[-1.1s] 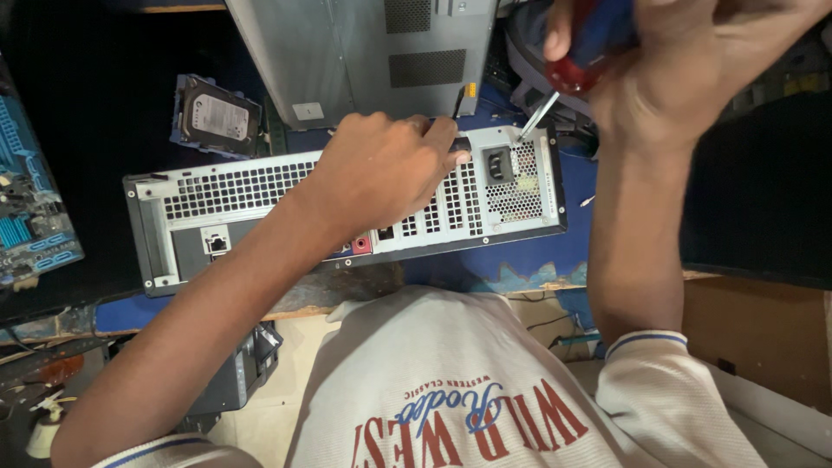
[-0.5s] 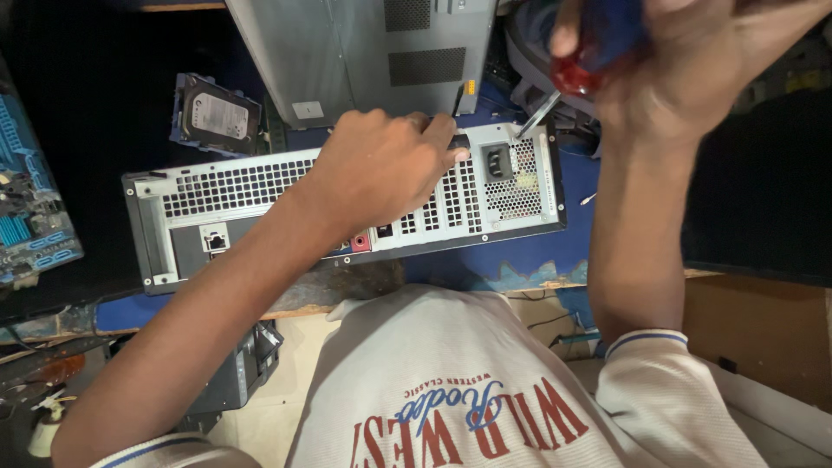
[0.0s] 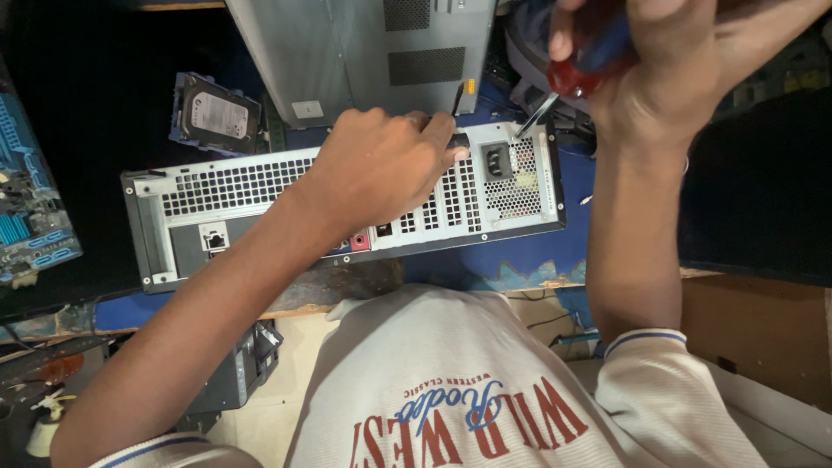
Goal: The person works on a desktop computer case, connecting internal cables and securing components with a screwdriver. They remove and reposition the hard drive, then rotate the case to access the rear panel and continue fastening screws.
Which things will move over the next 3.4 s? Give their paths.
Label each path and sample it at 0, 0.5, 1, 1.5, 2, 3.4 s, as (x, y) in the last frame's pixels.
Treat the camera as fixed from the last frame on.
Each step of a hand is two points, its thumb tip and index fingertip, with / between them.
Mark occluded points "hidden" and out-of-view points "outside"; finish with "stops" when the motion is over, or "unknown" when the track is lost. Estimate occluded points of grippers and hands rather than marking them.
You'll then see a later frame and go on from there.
screwdriver with red and blue handle: (573, 72) (577, 63) (576, 56) (574, 52) (555, 52) outside
left hand: (458, 157)/(430, 138) (459, 155)/(434, 133) (457, 152)/(430, 132) (507, 142)/(499, 92) (539, 103)/(556, 61) (415, 34)/(414, 25)
right hand: outside outside outside outside outside (630, 15)/(632, 10)

